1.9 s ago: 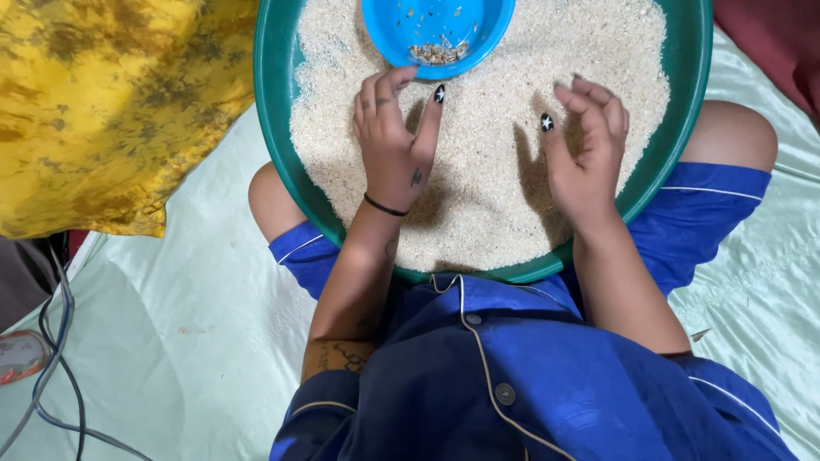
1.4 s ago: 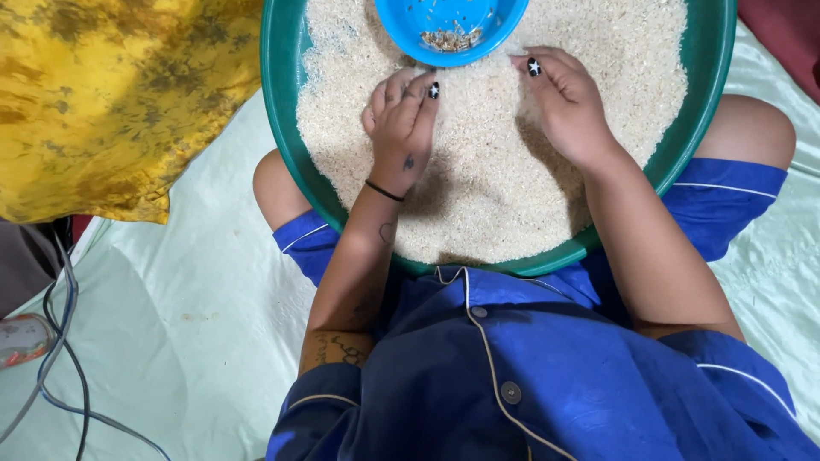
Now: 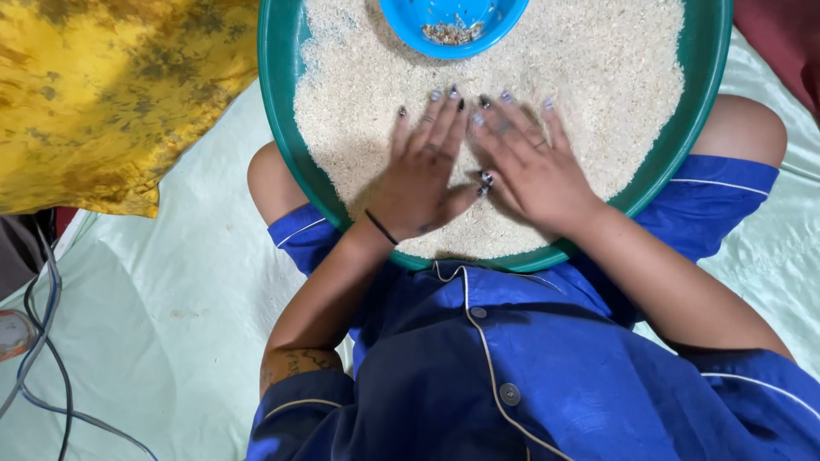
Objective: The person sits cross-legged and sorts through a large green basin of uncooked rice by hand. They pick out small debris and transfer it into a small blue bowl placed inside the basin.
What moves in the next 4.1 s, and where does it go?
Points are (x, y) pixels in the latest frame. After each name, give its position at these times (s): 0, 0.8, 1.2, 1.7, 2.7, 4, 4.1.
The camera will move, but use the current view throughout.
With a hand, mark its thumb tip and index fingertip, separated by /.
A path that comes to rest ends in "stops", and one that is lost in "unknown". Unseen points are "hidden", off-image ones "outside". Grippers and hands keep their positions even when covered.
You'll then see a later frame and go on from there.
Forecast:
left hand: (487, 182)/(465, 106) (434, 147)/(429, 81) (463, 160)/(436, 99) (474, 197)/(467, 172) (473, 154)/(478, 150) (477, 155)/(471, 157) (477, 155)/(474, 157)
right hand: (483, 182)/(473, 125) (550, 115)/(538, 63) (494, 146)/(525, 77) (508, 182)/(496, 171) (522, 146)/(511, 141) (514, 149)/(506, 143) (516, 149)/(508, 142)

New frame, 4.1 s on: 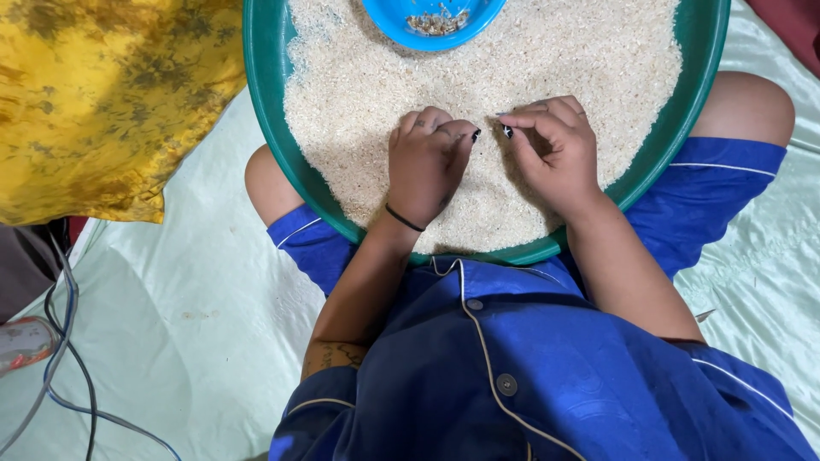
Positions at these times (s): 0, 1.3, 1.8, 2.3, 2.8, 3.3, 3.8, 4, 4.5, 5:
left hand: (472, 136)/(470, 139) (453, 130)/(454, 123) (451, 126)/(463, 120) (402, 12)/(404, 10) (447, 139)/(448, 140) (395, 121)/(435, 103) (408, 139)/(422, 101) (420, 142)/(430, 120) (443, 127)/(443, 120) (434, 121)/(442, 121)
right hand: (511, 128)/(503, 121) (511, 124)/(503, 119) (509, 127)/(500, 122) (511, 125)/(501, 120) (497, 138)/(493, 104) (532, 95)/(496, 91) (543, 118)/(522, 78) (528, 122)/(508, 106) (495, 135)/(493, 127) (497, 133)/(495, 128)

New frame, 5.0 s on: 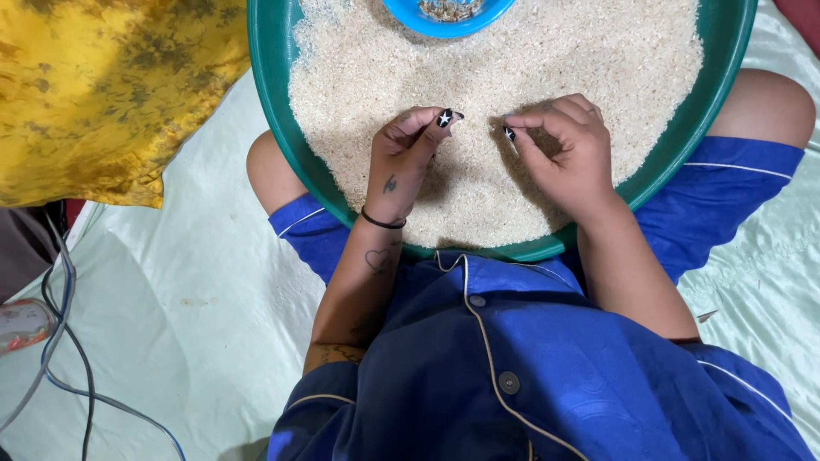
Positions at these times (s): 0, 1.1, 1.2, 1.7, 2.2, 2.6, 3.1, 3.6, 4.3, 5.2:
left hand: (447, 114)/(455, 115) (424, 132)/(444, 102) (422, 141)/(441, 111) (443, 100)/(454, 75) (403, 107)/(441, 97) (409, 131)/(429, 117) (433, 136)/(448, 125) (437, 140)/(450, 125) (466, 138)/(464, 139) (431, 120)/(442, 104)
right hand: (511, 129)/(510, 123) (550, 110)/(550, 82) (548, 115)/(549, 84) (511, 109)/(515, 78) (551, 99)/(523, 100) (557, 93)/(522, 76) (552, 116)/(524, 100) (505, 144)/(510, 144) (538, 113)/(535, 110) (503, 114)/(494, 108)

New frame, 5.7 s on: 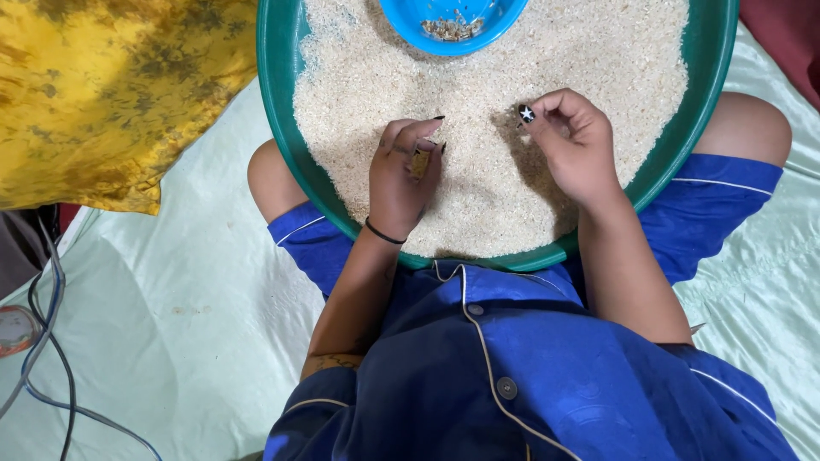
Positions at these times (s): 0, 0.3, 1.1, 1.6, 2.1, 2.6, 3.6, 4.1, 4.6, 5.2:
uncooked white rice: (487, 114) (487, 114) (483, 119) (485, 136) (500, 126) (502, 128) (489, 119) stops
left hand: (436, 147)/(439, 125) (441, 151)/(432, 131) (428, 125)/(423, 107) (403, 120)/(441, 130) (459, 139)/(457, 104) (519, 159)/(510, 134) (452, 151)/(460, 142) (476, 137)/(481, 126) (470, 135)/(469, 138) (457, 123)/(457, 124)
right hand: (529, 118)/(534, 121) (535, 92)/(538, 95) (524, 137)/(528, 115) (555, 111)/(518, 121) (569, 106)/(521, 100) (575, 109)/(508, 97) (511, 142)/(504, 139) (528, 134)/(521, 120) (505, 123)/(493, 112) (535, 115)/(532, 109)

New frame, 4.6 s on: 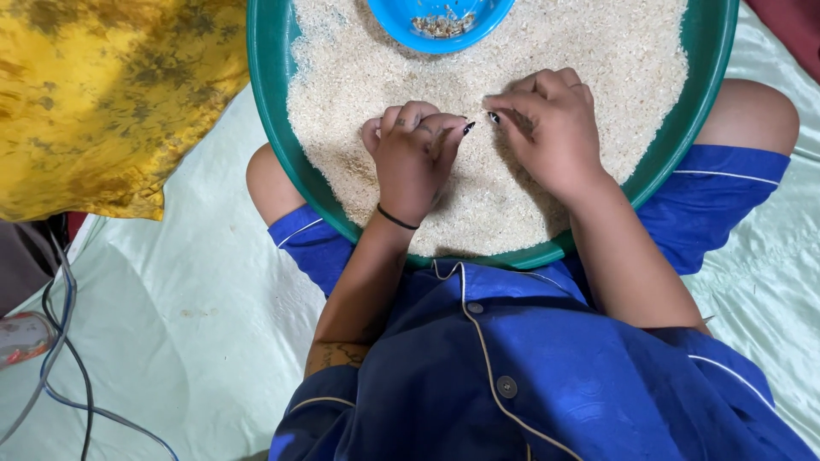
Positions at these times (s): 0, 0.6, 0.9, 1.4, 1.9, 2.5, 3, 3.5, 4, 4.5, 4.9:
left hand: (463, 128)/(463, 130) (448, 115)/(448, 117) (416, 4)/outside (417, 165)/(423, 132) (416, 138)/(383, 105) (416, 91)/(428, 65) (389, 109)/(406, 95) (416, 135)/(432, 109) (455, 166)/(461, 155) (446, 169)/(451, 153) (448, 170)/(451, 155)
right hand: (499, 114)/(487, 103) (529, 105)/(527, 99) (517, 109)/(515, 108) (508, 19)/outside (567, 88)/(603, 37) (529, 74)/(512, 60) (542, 80)/(522, 75) (550, 119)/(521, 98) (506, 175)/(509, 173) (509, 174)/(512, 169) (534, 148)/(532, 148)

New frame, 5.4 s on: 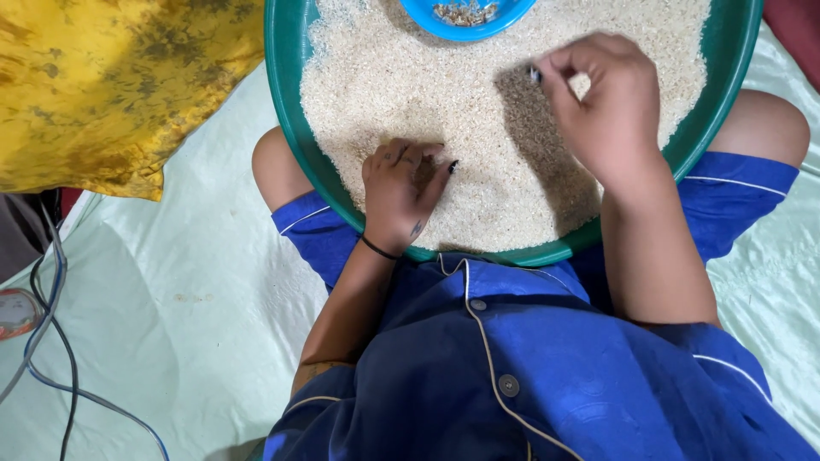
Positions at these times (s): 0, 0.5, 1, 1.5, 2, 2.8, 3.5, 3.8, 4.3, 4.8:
left hand: (448, 166)/(441, 150) (440, 145)/(449, 146) (394, 126)/(448, 119) (468, 169)/(467, 141) (470, 168)/(476, 147) (458, 163)/(465, 138) (463, 180)/(427, 146) (477, 206)/(444, 127) (470, 150)/(457, 92) (456, 163)/(438, 124)
right hand: (539, 63)/(547, 80) (534, 127)/(528, 110) (528, 125)/(519, 116) (523, 169)/(523, 165) (552, 140)/(540, 139) (629, 89)/(548, 88) (538, 181)/(569, 123) (492, 198)/(542, 105) (506, 144)/(520, 104) (555, 154)/(550, 115)

